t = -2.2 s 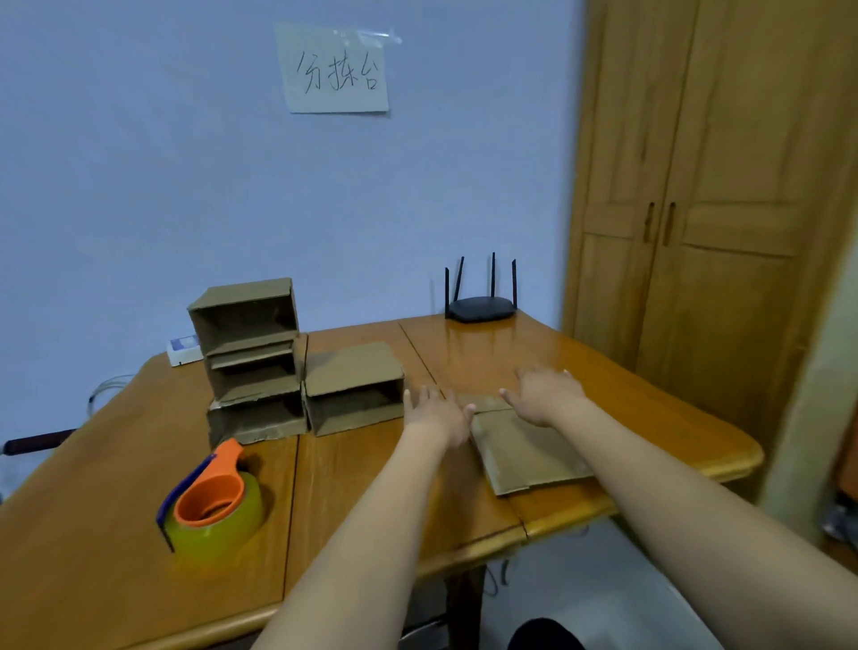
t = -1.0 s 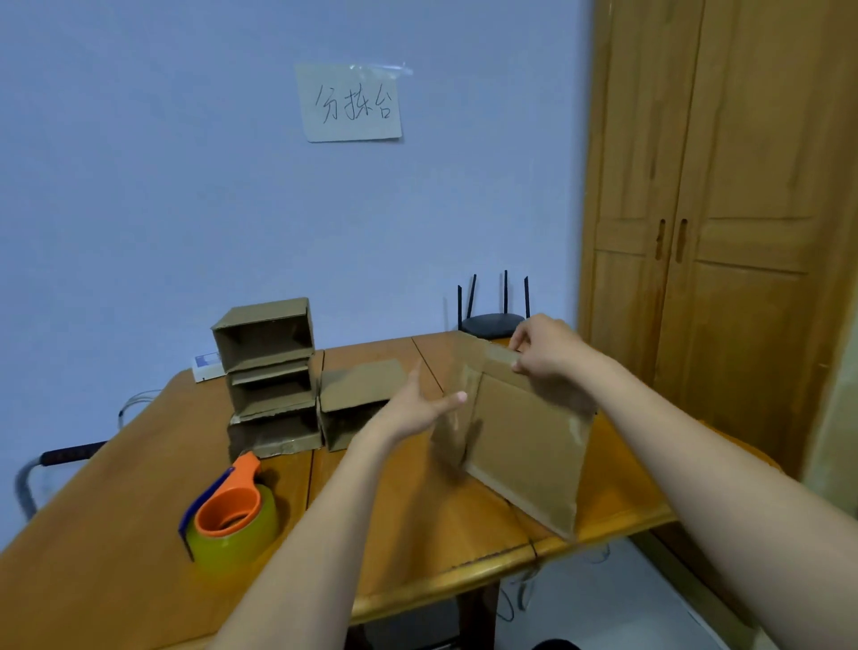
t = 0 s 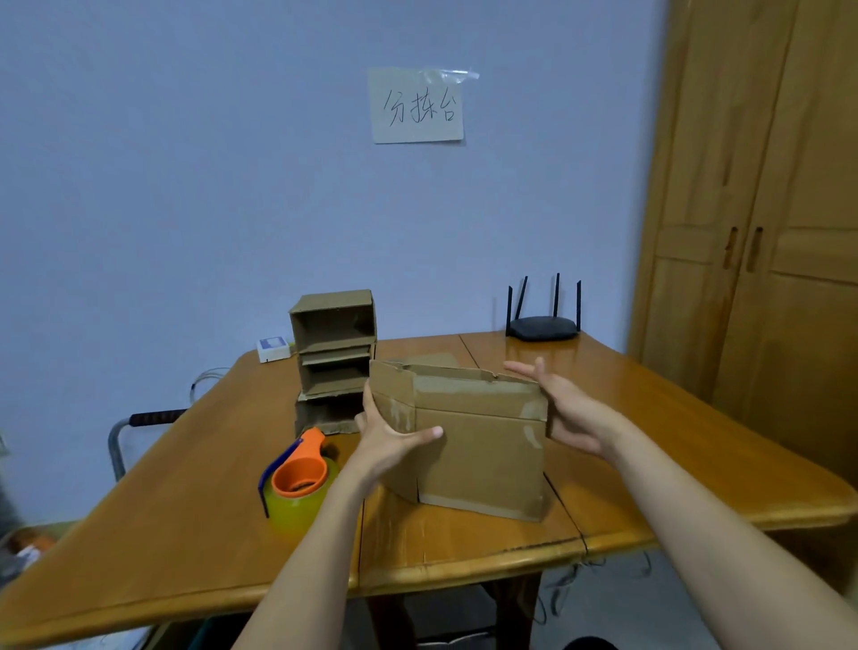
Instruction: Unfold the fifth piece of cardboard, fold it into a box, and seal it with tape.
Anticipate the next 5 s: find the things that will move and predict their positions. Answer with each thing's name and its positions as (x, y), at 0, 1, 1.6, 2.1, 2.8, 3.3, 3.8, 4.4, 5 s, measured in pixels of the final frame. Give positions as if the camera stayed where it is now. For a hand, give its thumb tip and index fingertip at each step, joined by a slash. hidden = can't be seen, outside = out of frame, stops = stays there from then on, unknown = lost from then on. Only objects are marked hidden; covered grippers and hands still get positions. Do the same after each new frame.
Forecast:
cardboard box with pale torn flap: (463, 440) (447, 437) (433, 391) (425, 407) (436, 396) (442, 433) (429, 437) stops
left hand: (445, 432)/(369, 378) (431, 441)/(395, 397) (403, 398)/(369, 366) (386, 375)/(381, 427) (405, 387)/(385, 342) (411, 397)/(398, 384) (367, 370)/(398, 376) (373, 359)/(400, 361) (402, 398)/(414, 383)
right hand: (526, 362)/(503, 367) (461, 433)/(473, 399) (482, 380)/(495, 356) (470, 431)/(467, 333) (466, 410)/(475, 362) (468, 385)/(467, 387) (480, 354)/(464, 370) (474, 362)/(460, 363) (473, 356)/(456, 375)

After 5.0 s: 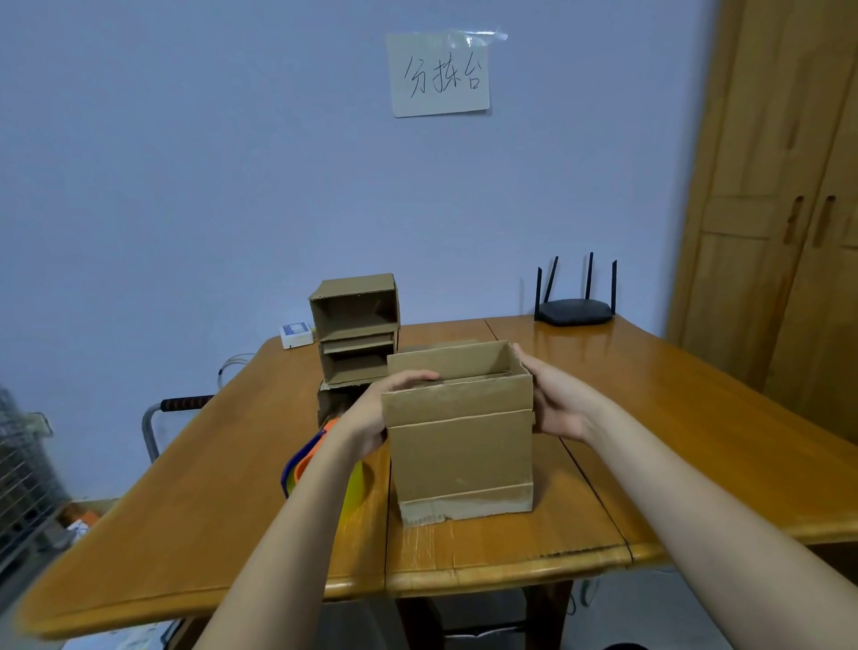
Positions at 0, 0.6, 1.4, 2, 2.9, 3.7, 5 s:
cardboard box with pale torn flap: (460, 436) (464, 441) (468, 458) (467, 463) (465, 448) stops
orange tape dispenser with yellowish tape: (308, 469) (308, 469) (308, 469) (308, 469) (309, 473) (281, 426) (317, 403)
left hand: (428, 391)/(441, 374) (423, 391)/(427, 373) (433, 385)/(437, 382) (439, 396)/(438, 377) (314, 466)/(300, 454) (315, 420)/(332, 388) (320, 407)/(344, 397)
right hand: (505, 346)/(486, 365) (493, 384)/(484, 365) (460, 389)/(458, 376) (453, 397)/(461, 376) (344, 382)/(359, 368) (358, 353)/(368, 342) (424, 326)/(432, 329)

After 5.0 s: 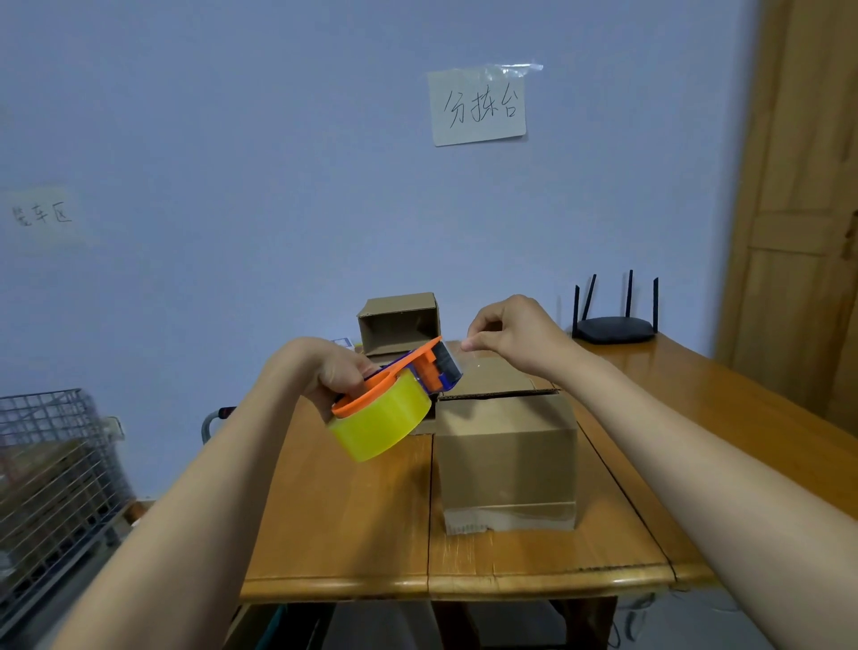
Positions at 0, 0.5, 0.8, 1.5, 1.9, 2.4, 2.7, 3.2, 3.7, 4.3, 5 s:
orange tape dispenser with yellowish tape: (389, 402) (355, 413) (347, 402) (372, 344) (413, 326) (500, 313) (513, 315) (526, 319) stops
left hand: (369, 415)/(391, 407) (339, 425)/(360, 420) (333, 407)/(349, 400) (359, 334)/(367, 325) (392, 296)/(422, 294) (480, 276)/(511, 280) (499, 279)/(524, 285) (512, 280)/(535, 289) (517, 281)/(539, 293) stops
right hand: (465, 343)/(473, 345) (510, 328)/(517, 332) (519, 325)/(527, 331) (557, 342)/(545, 347) (580, 371)/(577, 365) (600, 423)/(595, 423) (587, 442)/(584, 444) (581, 455)/(584, 454) (571, 453)/(570, 456) (560, 459)/(572, 461) (535, 437)/(567, 400)

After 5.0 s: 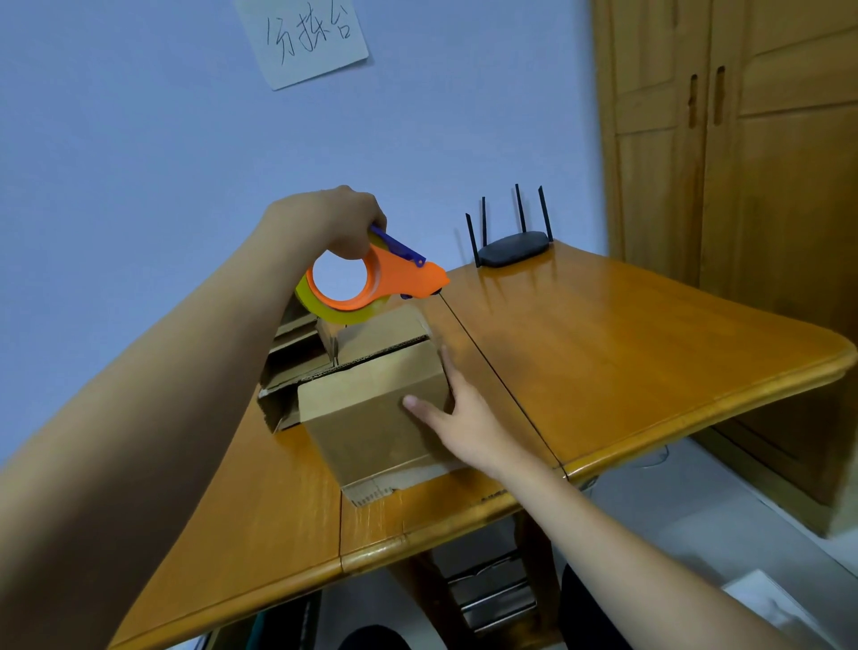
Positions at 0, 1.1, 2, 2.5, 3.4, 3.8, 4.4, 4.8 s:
orange tape dispenser with yellowish tape: (361, 277) (363, 276) (322, 313) (306, 353) (260, 388) (264, 402) stops
left hand: (351, 237)/(379, 241) (354, 237)/(380, 238) (313, 281)/(337, 273) (298, 314)/(320, 305) (251, 360)/(273, 337) (264, 379)/(277, 349) (264, 389)/(276, 349) (265, 392)/(278, 350)
right hand: (405, 392)/(440, 341) (374, 382)/(378, 355) (346, 397)/(385, 367) (345, 397)/(376, 359) (346, 397)/(373, 359) (349, 399)/(378, 365) (345, 395)/(366, 355) (331, 414)/(355, 359)

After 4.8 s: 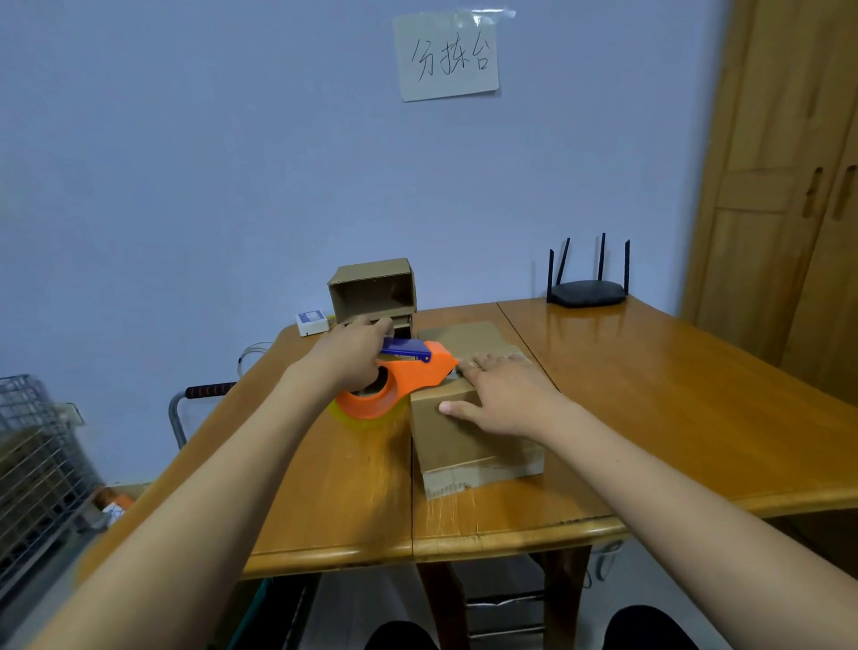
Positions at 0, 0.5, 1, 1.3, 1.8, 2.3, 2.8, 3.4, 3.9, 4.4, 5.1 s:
cardboard box with pale torn flap: (473, 433) (472, 435) (468, 432) (471, 435) (471, 429) (473, 430) (472, 432) (474, 432) (473, 433) (474, 428) (477, 407)
orange tape dispenser with yellowish tape: (389, 377) (383, 378) (321, 406) (332, 415) (334, 419) (322, 434) (344, 417) (318, 462) (323, 429) stops
left hand: (374, 366)/(392, 332) (366, 367)/(382, 335) (300, 393)/(331, 367) (319, 405)/(346, 374) (317, 414)/(344, 380) (293, 428)/(328, 399) (334, 395)/(365, 376) (304, 445)/(305, 439) (393, 359)/(414, 371) (396, 369)/(416, 373) (455, 414)/(415, 357)
right hand: (439, 401)/(459, 357) (433, 412)/(454, 354) (427, 410)/(428, 358) (405, 421)/(430, 364) (399, 417)/(403, 355) (400, 416)/(404, 355) (398, 423)/(400, 359) (402, 422)/(402, 355) (410, 430)/(410, 351) (414, 427)/(411, 353) (419, 385)/(421, 337)

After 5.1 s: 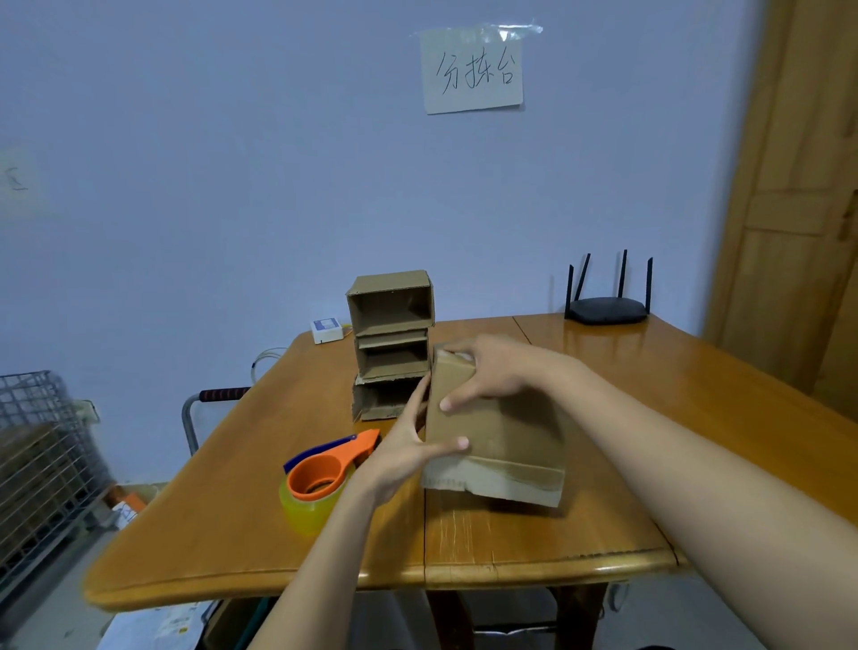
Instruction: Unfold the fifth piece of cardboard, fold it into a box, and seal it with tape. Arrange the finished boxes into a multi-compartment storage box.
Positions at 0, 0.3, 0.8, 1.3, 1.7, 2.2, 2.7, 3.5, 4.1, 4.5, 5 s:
cardboard box with pale torn flap: (496, 429) (499, 409) (478, 395) (505, 336) (497, 325) (485, 339) (482, 339) (504, 337) stops
small brown open cardboard box: (391, 302) (391, 302) (391, 302) (391, 302) (391, 302) (391, 302) (391, 302) (392, 290) (457, 314) (551, 346) (586, 393)
left hand: (474, 436)/(433, 374) (469, 391)/(447, 352) (468, 348)/(459, 337) (469, 310)/(447, 330) (474, 306)/(445, 300) (456, 327)/(454, 323) (428, 309)/(418, 289) (345, 291)/(350, 266) (405, 234)/(438, 222) (476, 297)/(487, 297) (540, 337)/(540, 347)
right hand: (438, 404)/(440, 353) (480, 353)/(491, 326) (513, 347)/(512, 357) (560, 294)/(538, 322) (542, 304)/(535, 313) (514, 315)/(516, 321) (496, 309)/(505, 295) (429, 273)/(424, 263) (464, 257)/(479, 281) (596, 269)/(591, 305) (609, 402)/(630, 343)

